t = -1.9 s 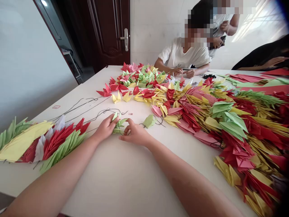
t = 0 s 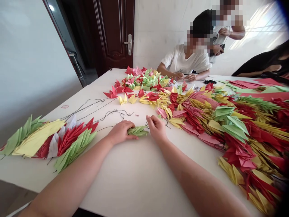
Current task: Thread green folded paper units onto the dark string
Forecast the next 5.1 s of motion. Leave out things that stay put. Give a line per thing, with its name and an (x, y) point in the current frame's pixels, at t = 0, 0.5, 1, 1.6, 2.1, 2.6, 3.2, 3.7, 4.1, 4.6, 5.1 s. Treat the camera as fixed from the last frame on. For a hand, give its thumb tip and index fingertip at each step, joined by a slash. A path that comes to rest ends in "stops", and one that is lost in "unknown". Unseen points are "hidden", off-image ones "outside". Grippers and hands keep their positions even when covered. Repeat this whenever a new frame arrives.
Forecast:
stack of green folded paper units: (137, 131) (136, 123) (131, 120) (121, 116) stops
single green folded paper unit: (156, 121) (156, 121) (156, 121) (161, 135) (159, 137) (156, 137) (155, 140) (153, 139) (153, 139) (154, 137) (154, 137)
dark string: (146, 124) (148, 112) (145, 113) (144, 117) stops
left hand: (141, 139)/(135, 131) (137, 131)/(132, 124) (131, 122)/(127, 122) (152, 141)/(151, 131) (162, 144)/(158, 129) (157, 140)/(161, 137) (156, 135)/(159, 129) (153, 134)/(159, 128) (153, 134)/(158, 128) (153, 133)/(157, 127) (153, 133)/(158, 126)
right hand: (147, 116)/(152, 126) (151, 94)/(158, 105) (145, 99)/(149, 103) (157, 131)/(159, 121) (163, 126)/(157, 132) (164, 126)/(156, 131) (163, 135)/(160, 134) (160, 138)/(157, 137) (158, 139)/(155, 139) (159, 136)/(157, 136) (161, 137)/(158, 133)

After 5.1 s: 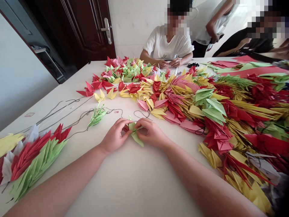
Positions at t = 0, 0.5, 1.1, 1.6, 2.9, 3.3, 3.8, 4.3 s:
stack of green folded paper units: (97, 116) (97, 116) (97, 116) (97, 116) (106, 118) (107, 122) (107, 130) (108, 131)
single green folded paper unit: (135, 133) (135, 133) (120, 117) (108, 116) (109, 126) (114, 131) (105, 144) (106, 146)
dark string: (122, 113) (122, 113) (140, 113) (136, 115) (134, 121) (136, 136) (143, 138) (153, 135)
left hand: (131, 130)/(134, 122) (130, 129)/(134, 122) (118, 119)/(119, 112) (104, 120)/(106, 109) (104, 123)/(99, 128) (110, 124)/(103, 115) (104, 124)/(106, 123) (109, 126)/(107, 127)
right hand: (140, 133)/(135, 130) (138, 128)/(135, 129) (172, 108)/(172, 109) (181, 107)/(182, 111) (175, 110)/(180, 112) (188, 115)/(195, 114) (167, 124)/(168, 124) (174, 120)/(175, 115)

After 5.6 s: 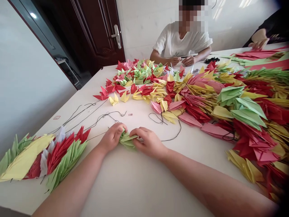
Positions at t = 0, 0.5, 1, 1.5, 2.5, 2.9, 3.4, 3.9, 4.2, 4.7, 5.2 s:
stack of green folded paper units: (125, 137) (126, 139) (126, 137) (126, 135) (126, 134) (126, 133) stops
left hand: (123, 127)/(126, 134) (125, 129)/(129, 134) (132, 140)/(131, 136) (131, 134)/(130, 135) (130, 133)/(129, 133) (129, 131)/(127, 134) (127, 127)/(126, 133) stops
right hand: (136, 139)/(130, 138) (135, 135)/(130, 135) (135, 136)/(130, 135) (134, 135)/(130, 133) (134, 134)/(131, 134) (134, 132)/(131, 130) (130, 140)/(131, 129) (136, 138)/(131, 131) (140, 136)/(137, 133) (143, 132)/(140, 129) (133, 133)/(133, 129)

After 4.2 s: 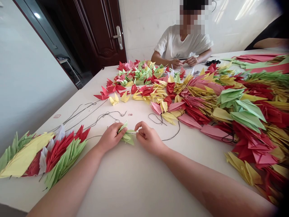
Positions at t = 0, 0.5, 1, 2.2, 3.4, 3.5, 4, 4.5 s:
left hand: (127, 127)/(121, 134) (127, 128)/(121, 134) (127, 128)/(122, 134) (128, 129)/(126, 133) stops
right hand: (139, 136)/(136, 133) (142, 132)/(140, 129) (132, 133)/(132, 129) (128, 144)/(128, 134) (129, 142)/(129, 135) stops

